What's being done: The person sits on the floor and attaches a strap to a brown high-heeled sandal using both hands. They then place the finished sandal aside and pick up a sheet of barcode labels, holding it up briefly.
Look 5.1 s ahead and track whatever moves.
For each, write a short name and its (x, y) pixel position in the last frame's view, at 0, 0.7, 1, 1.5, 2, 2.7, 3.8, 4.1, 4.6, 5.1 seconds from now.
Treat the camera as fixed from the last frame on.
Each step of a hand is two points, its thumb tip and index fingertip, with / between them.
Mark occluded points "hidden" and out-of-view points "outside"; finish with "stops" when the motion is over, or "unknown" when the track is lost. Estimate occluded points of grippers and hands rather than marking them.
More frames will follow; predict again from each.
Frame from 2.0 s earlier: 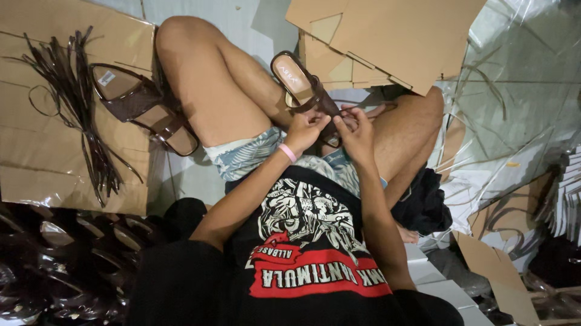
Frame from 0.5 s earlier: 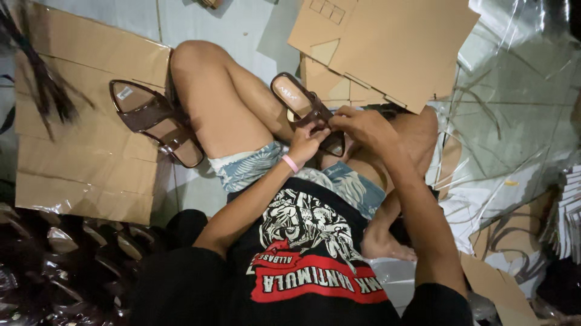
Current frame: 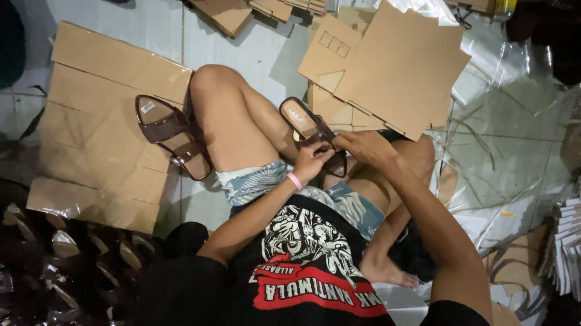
brown high-heeled sandal: (315, 137) (313, 123) (313, 124) (316, 124) (323, 113) (336, 105) (328, 138) (331, 129) (333, 104) (328, 129)
thin brown strap: hidden hidden hidden hidden hidden hidden (324, 125) (326, 110) (363, 92) (335, 115)
left hand: (335, 151)/(336, 146) (331, 132)/(333, 130) (329, 136)/(328, 134) (330, 134)/(328, 133) (340, 116)/(336, 112) (338, 97)/(344, 92) (323, 138)/(322, 137) (326, 122)/(325, 121) (332, 87)/(329, 87) (328, 118)/(326, 122)
right hand: (346, 148)/(338, 144) (329, 134)/(330, 128) (332, 136)/(329, 129) (333, 133)/(332, 128) (340, 115)/(339, 111) (348, 102)/(353, 94) (326, 125)/(331, 127) (330, 114)/(331, 113) (363, 76)/(360, 76) (339, 100)/(338, 98)

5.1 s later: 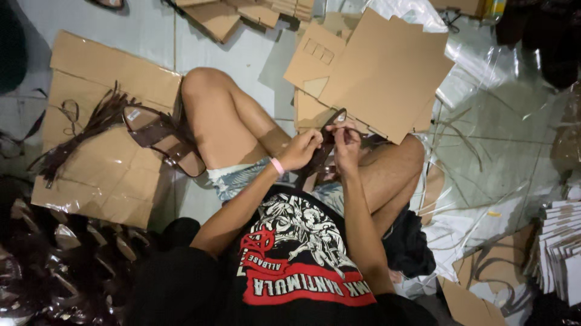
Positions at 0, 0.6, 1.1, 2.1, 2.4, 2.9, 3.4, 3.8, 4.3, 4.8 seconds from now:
brown high-heeled sandal: (322, 150) (320, 166) (321, 161) (326, 156) (331, 159) (325, 156) (328, 162) (326, 160) (334, 160) (335, 158)
thin brown strap: (332, 132) (336, 139) (346, 116) (329, 114) (339, 127) (332, 130) (333, 140) (338, 134) (342, 118) (365, 151)
left hand: (324, 135)/(322, 138) (327, 163)/(326, 156) (324, 157)/(322, 154) (326, 167)/(326, 157) (330, 169)/(331, 158) (324, 155)/(324, 150) (328, 172)/(337, 168) (329, 171)/(323, 150) (333, 169)/(337, 156) (334, 157)/(334, 149)
right hand: (337, 113)/(335, 111) (332, 128)/(330, 124) (331, 146)/(351, 122) (321, 139)/(325, 133) (337, 118)/(347, 111) (341, 128)/(340, 127) (332, 134)/(332, 131) (339, 138)/(341, 133) (346, 109)/(347, 105) (374, 147)/(377, 144)

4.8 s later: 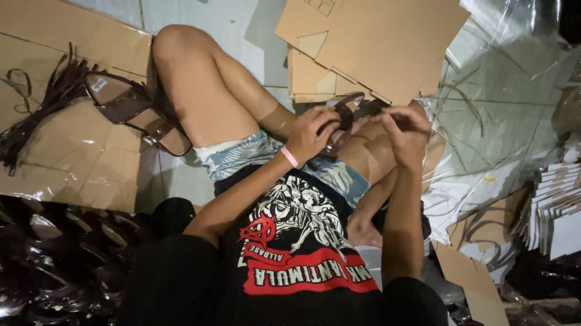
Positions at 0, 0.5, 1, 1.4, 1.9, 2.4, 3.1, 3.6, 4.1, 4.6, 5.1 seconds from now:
brown high-heeled sandal: (336, 127) (332, 128) (339, 141) (339, 140) (342, 138) (342, 138) (339, 136) (335, 139) stops
thin brown strap: (370, 118) (355, 157) (351, 136) (353, 136) (376, 115) (361, 98) (374, 100) (342, 137) (335, 132) (338, 130) (347, 111)
left hand: (335, 125)/(335, 117) (332, 115)/(332, 110) (339, 143)/(339, 137) (340, 148)/(340, 142) (342, 149)/(345, 143) (344, 150)/(345, 144) (344, 126)/(342, 121) (349, 127)/(346, 125) (349, 131)/(344, 125) (348, 131)/(343, 125) (339, 139)/(345, 131)
right hand: (381, 114)/(385, 110) (375, 176)/(366, 168) (359, 137)/(355, 134) (358, 134)/(352, 133) (383, 118)/(377, 116) (377, 77)/(370, 76) (381, 117)/(377, 115) (338, 157)/(339, 147) (337, 156)/(333, 144) (339, 146)/(339, 140) (351, 154)/(369, 134)

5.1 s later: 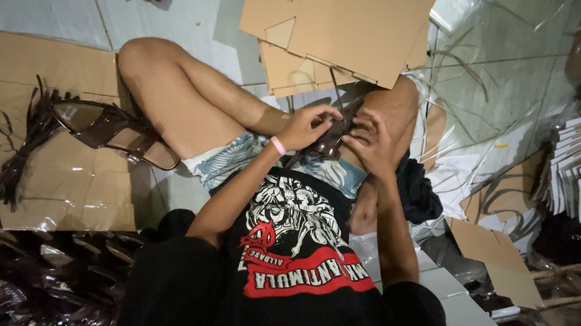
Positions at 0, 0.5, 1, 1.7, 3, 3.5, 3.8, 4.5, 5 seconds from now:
brown high-heeled sandal: (330, 129) (335, 124) (336, 114) (335, 122) (328, 128) stops
thin brown strap: (337, 94) (338, 70) (348, 70) (369, 132) (334, 125) (336, 122) (351, 132) (346, 113) (367, 115)
left hand: (332, 126)/(338, 116) (343, 142)/(338, 100) (339, 121)/(342, 114) (340, 110)/(340, 105) (340, 120)/(341, 115) (336, 118)/(336, 114) (334, 115)/(335, 110) (337, 117)/(337, 115) (335, 116)/(332, 115)
right hand: (348, 140)/(364, 116) (355, 106)/(354, 93) (343, 76)/(347, 79) (425, 158)/(388, 149) (337, 144)/(332, 135) (340, 127)/(347, 119) (366, 149)/(372, 142) (350, 133)/(352, 115) (349, 130)/(345, 124)

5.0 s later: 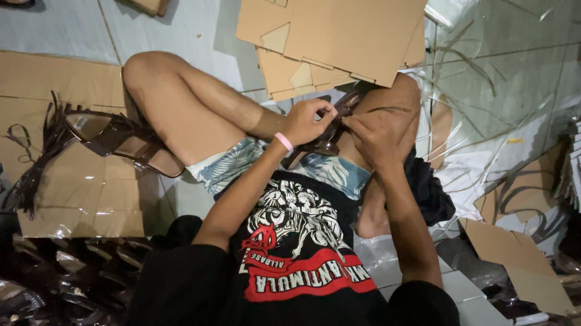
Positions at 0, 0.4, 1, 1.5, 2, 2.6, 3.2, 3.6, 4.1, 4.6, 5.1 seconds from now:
brown high-heeled sandal: (329, 127) (335, 133) (334, 127) (299, 113) (300, 119) (301, 119) (306, 118) (311, 120) (312, 118) (311, 117) (316, 120)
thin brown strap: (368, 111) (355, 118) (347, 135) (305, 101) (302, 111) (305, 110) (305, 113) (310, 115) (315, 116) (316, 107) (321, 109)
left hand: (334, 114)/(332, 113) (339, 117)/(336, 117) (340, 133)/(338, 103) (303, 110)/(287, 69) (299, 109)/(296, 104) (300, 104)/(296, 102) (298, 99)/(295, 97) (300, 99)/(297, 98) (312, 111)/(298, 89) (310, 113)/(309, 100) (313, 117)/(316, 104)
right hand: (350, 127)/(345, 122) (354, 137)/(355, 137) (347, 137)/(344, 139) (304, 101)/(305, 96) (308, 113)/(308, 116) (310, 114)/(311, 115) (312, 120)/(312, 125) (314, 126)/(315, 131) (317, 117)/(316, 122) (318, 111)/(324, 104) (324, 114)/(326, 115)

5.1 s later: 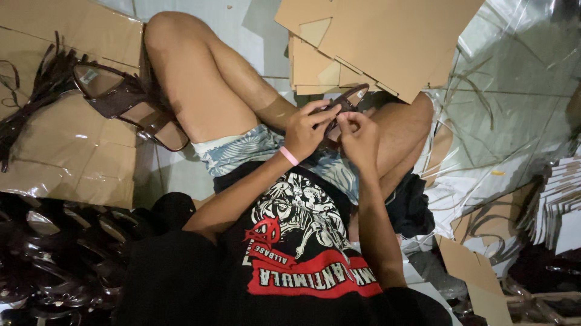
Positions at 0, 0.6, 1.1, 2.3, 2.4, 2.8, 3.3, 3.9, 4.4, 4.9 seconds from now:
brown high-heeled sandal: (332, 121) (336, 124) (336, 122) (326, 114) (326, 114) (324, 117) (321, 113) (328, 113) stops
thin brown strap: (340, 112) (344, 113) (345, 114) (322, 108) (323, 108) (320, 110) (324, 113) (355, 117) (361, 117) (345, 115)
left hand: (331, 118)/(337, 106) (337, 119)/(343, 107) (340, 114)/(338, 96) (320, 97)/(319, 93) (320, 96)/(320, 92) (319, 96)/(316, 92) (323, 118)/(308, 93) (326, 110)/(317, 97) (327, 108)/(324, 102) (329, 111)/(330, 104)
right hand: (340, 117)/(341, 118) (345, 119)/(348, 119) (343, 121)/(343, 126) (325, 114)/(322, 117) (324, 113)/(322, 117) (319, 111)/(315, 119) (333, 128)/(333, 125) (382, 126)/(384, 115) (401, 117)/(400, 108) (360, 115)/(361, 108)

